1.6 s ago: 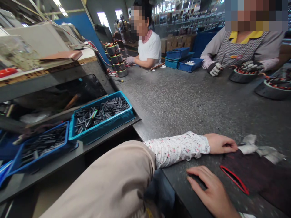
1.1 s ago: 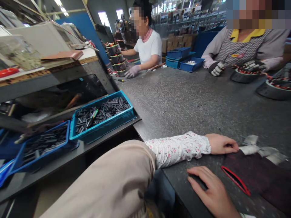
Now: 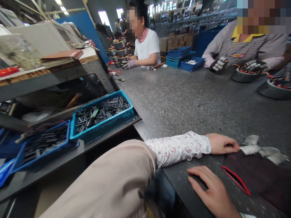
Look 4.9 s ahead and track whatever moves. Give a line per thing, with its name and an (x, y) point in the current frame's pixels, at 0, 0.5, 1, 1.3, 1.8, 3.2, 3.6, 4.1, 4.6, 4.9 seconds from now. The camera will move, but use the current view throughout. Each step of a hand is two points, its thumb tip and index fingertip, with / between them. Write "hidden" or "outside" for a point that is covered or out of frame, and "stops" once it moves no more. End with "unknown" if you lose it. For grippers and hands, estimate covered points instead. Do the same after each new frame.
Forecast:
left hand: (238, 154)/(235, 151) (235, 151)/(235, 150) (229, 148)/(231, 149) (231, 149)/(233, 150) (237, 153)/(235, 151) stops

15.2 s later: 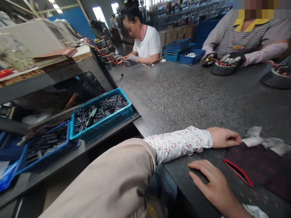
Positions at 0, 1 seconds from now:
right hand: (192, 168)/(189, 168) (194, 152)/(193, 150)

